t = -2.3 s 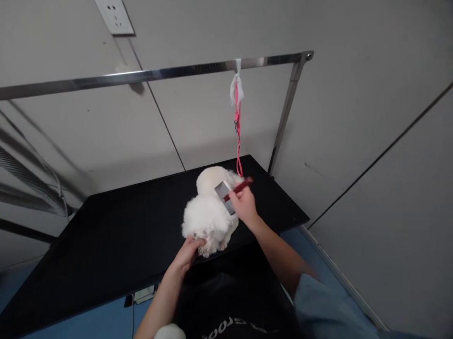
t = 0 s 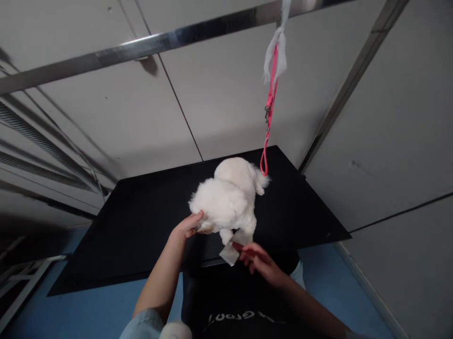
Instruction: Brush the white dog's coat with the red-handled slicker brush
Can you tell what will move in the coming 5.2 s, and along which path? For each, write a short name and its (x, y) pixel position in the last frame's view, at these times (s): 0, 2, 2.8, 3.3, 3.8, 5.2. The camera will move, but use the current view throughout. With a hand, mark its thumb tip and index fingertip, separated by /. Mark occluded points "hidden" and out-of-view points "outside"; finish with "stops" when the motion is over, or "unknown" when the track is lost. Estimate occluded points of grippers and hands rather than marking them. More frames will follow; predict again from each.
red-handled slicker brush: (236, 247) (231, 215) (238, 209) (233, 214) (219, 218) (238, 207)
fluffy white dog: (229, 198) (228, 186) (237, 178) (226, 178) (209, 205) (227, 194)
left hand: (207, 212)/(209, 215) (214, 198)/(216, 198) (211, 160)/(215, 160) (189, 158)/(192, 160) (177, 182)/(188, 186) (262, 183)/(260, 180)
right hand: (257, 257)/(247, 253) (230, 233)/(226, 233) (238, 215)/(232, 218) (233, 218)/(227, 219) (224, 238)/(216, 239) (230, 228)/(226, 229)

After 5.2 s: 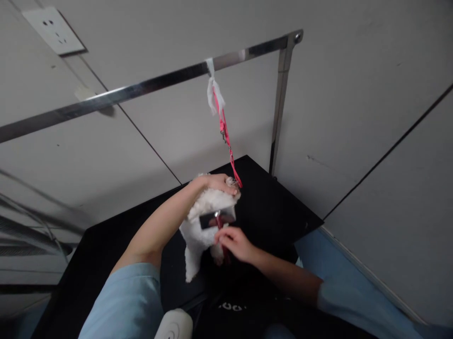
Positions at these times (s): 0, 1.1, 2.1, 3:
red-handled slicker brush: (219, 224) (208, 232) (205, 248) (199, 257)
fluffy white dog: (205, 215) (195, 217) (195, 223) hidden
left hand: (235, 195)/(233, 194) (217, 184)/(216, 188) (207, 183)/(207, 187) unknown
right hand: (215, 248)/(213, 250) (201, 261)/(203, 259) (199, 262)/(202, 263) (197, 268)/(200, 268)

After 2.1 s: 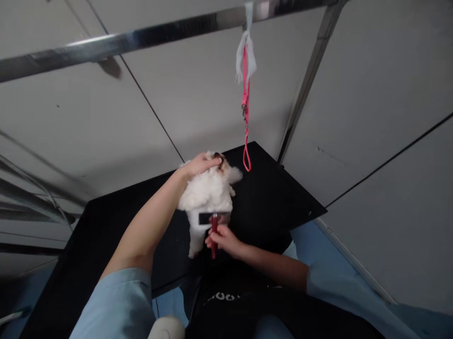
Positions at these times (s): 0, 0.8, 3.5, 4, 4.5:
red-handled slicker brush: (214, 225) (210, 233) (220, 236) (218, 237) (226, 219)
right hand: (209, 237)/(211, 238) (208, 242)/(209, 242) (214, 243)/(216, 245) (212, 243)/(214, 246) (217, 242)/(219, 245)

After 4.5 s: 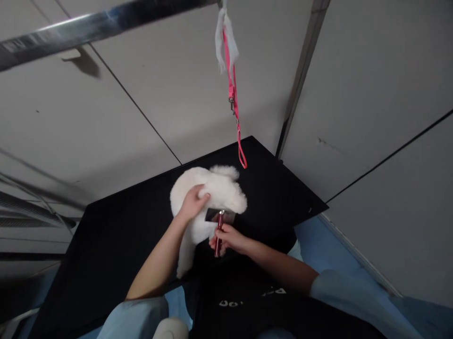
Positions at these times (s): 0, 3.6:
red-handled slicker brush: (220, 222) (206, 276)
fluffy white dog: (205, 200) (211, 210)
left hand: (208, 192)/(207, 187) (203, 234)/(205, 239)
right hand: (211, 247)/(214, 250) (199, 276)/(201, 281)

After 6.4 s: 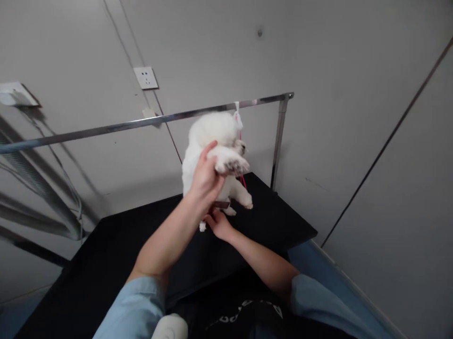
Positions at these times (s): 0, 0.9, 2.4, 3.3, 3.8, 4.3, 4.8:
red-handled slicker brush: (217, 207) (204, 216) (217, 194) (228, 198) (206, 224) (204, 199) (200, 219)
left hand: (222, 153)/(215, 140) (203, 117)/(203, 97) (219, 119)/(218, 101) (218, 122)/(218, 103) (214, 123)/(214, 104) (214, 127)/(213, 105) (213, 127)/(212, 107)
right hand: (203, 223)/(202, 225) (198, 221)/(197, 225) (212, 205)/(210, 200) (224, 206)/(224, 202) (201, 220)/(203, 222) (196, 212)/(197, 213) (194, 214)/(195, 219)

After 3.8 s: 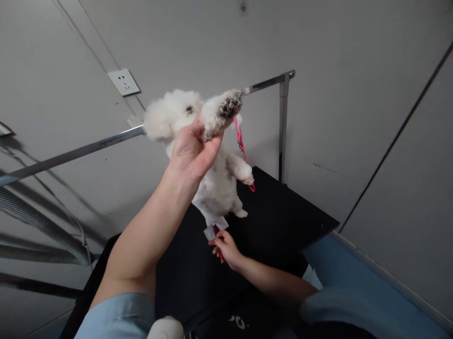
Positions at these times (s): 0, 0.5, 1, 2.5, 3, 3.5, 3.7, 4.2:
red-handled slicker brush: (217, 234) (210, 207) (209, 229) (235, 208) (215, 194) (218, 208) (217, 196) (219, 223)
fluffy white dog: (211, 171) (211, 168) (214, 171) hidden (185, 172) (186, 176) (180, 175) (176, 180)
right hand: (211, 230)/(214, 231) (204, 224)/(205, 223) (202, 226)/(204, 230) (240, 207)/(236, 211) (231, 202)/(225, 205) (221, 214)/(223, 220) (226, 208)/(228, 214) (220, 227)/(220, 234)

